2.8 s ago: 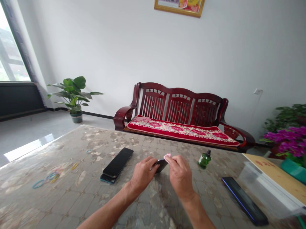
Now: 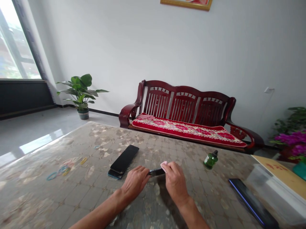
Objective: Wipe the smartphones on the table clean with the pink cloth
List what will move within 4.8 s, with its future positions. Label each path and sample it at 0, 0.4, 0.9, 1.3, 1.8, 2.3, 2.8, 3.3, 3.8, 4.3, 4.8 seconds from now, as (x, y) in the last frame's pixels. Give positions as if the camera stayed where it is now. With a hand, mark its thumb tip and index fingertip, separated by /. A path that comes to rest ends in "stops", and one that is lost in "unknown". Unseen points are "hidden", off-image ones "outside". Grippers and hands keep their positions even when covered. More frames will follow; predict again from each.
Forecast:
teal-backed smartphone: (158, 172) (160, 169) (163, 169) (167, 173) (171, 178) (174, 180) stops
small pink cloth: (164, 165) (162, 164) (169, 164) (182, 165) (178, 163) (173, 162) (172, 162) (176, 165) (172, 163) stops
left hand: (149, 175)/(146, 179) (154, 172)/(151, 176) (154, 171)/(151, 175) (156, 179)/(154, 182) (168, 192)/(166, 193) (176, 196)/(174, 197) (179, 203)/(175, 198) (177, 202)/(174, 199) (174, 197)/(172, 196) (174, 197)/(173, 195) (175, 196)/(173, 194)
right hand: (166, 168)/(161, 166) (164, 167)/(160, 164) (172, 166)/(167, 161) (183, 164)/(181, 162) (177, 161)/(175, 161) (175, 162)/(171, 162) (175, 163)/(170, 162) (178, 164)/(174, 164) (175, 165)/(170, 165) stops

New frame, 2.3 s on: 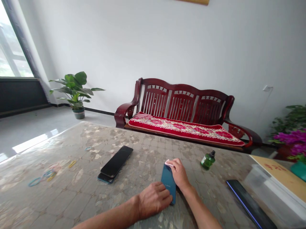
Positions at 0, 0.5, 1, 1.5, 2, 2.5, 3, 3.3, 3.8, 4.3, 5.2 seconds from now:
small pink cloth: (168, 163) (167, 163) (171, 167) (167, 165) (167, 166) (168, 166) (171, 164) (172, 170) (168, 170) (171, 172) (167, 169)
left hand: (170, 201)/(168, 202) (173, 208)/(169, 202) (172, 207)/(168, 203) (169, 202)/(166, 201) (168, 201)/(168, 199) (170, 201)/(168, 198) (169, 201)/(167, 196) (167, 201)/(166, 196) stops
right hand: (171, 164)/(166, 163) (171, 165)/(166, 164) (173, 166)/(169, 166) (170, 166)/(166, 167) (171, 168)/(166, 170) (172, 168)/(166, 168) (175, 166)/(168, 165) (177, 172)/(170, 171) (172, 171)/(166, 172) (175, 173)/(168, 174) (172, 169)/(168, 171)

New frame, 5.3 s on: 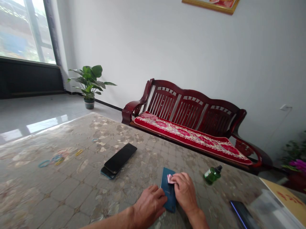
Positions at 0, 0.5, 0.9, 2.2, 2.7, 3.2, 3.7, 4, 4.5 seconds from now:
left hand: (164, 212)/(163, 206) (165, 211)/(164, 207) (165, 211)/(163, 207) (163, 193)/(166, 189) (159, 192)/(164, 193) (162, 203)/(164, 206) (162, 213)/(162, 209) (159, 211)/(161, 211) (160, 210)/(161, 211)
right hand: (176, 179)/(171, 182) (173, 176)/(173, 177) (177, 181)/(172, 181) (171, 184)/(167, 180) (171, 185)/(164, 183) (171, 186)/(165, 183) (176, 190)/(168, 187) (175, 179)/(166, 173) (172, 181)/(163, 175)

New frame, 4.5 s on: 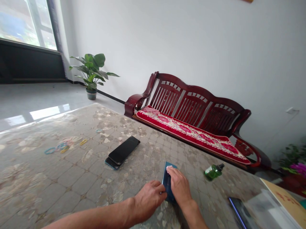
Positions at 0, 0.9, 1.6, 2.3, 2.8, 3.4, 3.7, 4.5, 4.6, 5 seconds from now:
small pink cloth: (169, 169) (167, 172) (167, 178) (172, 172) (174, 178) (173, 176) (172, 169) (170, 183) (170, 181) (169, 178)
left hand: (161, 201)/(162, 202) (161, 202)/(161, 203) (162, 201)/(161, 203) (161, 199)/(160, 201) (162, 198)/(160, 201) (165, 197)/(162, 200) stops
right hand: (174, 176)/(165, 169) (173, 180)/(163, 174) (172, 187)/(163, 180) (177, 180)/(169, 172) (180, 186)/(170, 178) (178, 185)/(169, 177) (177, 177)/(167, 168) (177, 190)/(167, 183) (176, 188)/(167, 181) (173, 186)/(165, 179)

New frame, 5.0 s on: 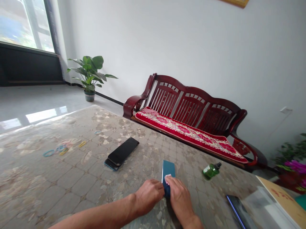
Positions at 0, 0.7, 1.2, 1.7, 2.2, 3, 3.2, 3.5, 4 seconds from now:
small pink cloth: (168, 178) (166, 180) (166, 178) (167, 177) (170, 177) (172, 188) (168, 188) (176, 191) (174, 190)
right hand: (172, 185)/(164, 178) (171, 187)/(162, 181) (171, 187)/(162, 179) (172, 185)/(163, 178) (175, 185)/(167, 178) (179, 197)/(168, 188) (175, 201)/(165, 190) (184, 202)/(174, 192) (180, 202)/(169, 192)

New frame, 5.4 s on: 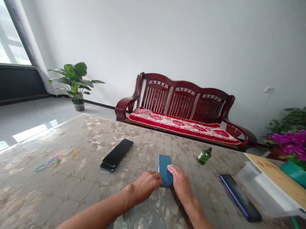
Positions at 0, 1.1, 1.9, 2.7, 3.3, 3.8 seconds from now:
teal-backed smartphone: (165, 170) (168, 178) (164, 165) (163, 176) (163, 175) (164, 173)
small pink cloth: (170, 168) (179, 167) (182, 165) (170, 168) (164, 175) (162, 172)
left hand: (157, 185)/(159, 188) (162, 174)/(173, 173) (162, 158)/(160, 165) (155, 191)/(162, 177) (152, 189)/(155, 192) (155, 189)/(155, 194)
right hand: (174, 172)/(167, 167) (180, 167)/(177, 163) (183, 166)/(181, 160) (172, 174)/(165, 167) (168, 182)/(159, 178) (166, 179)/(157, 174)

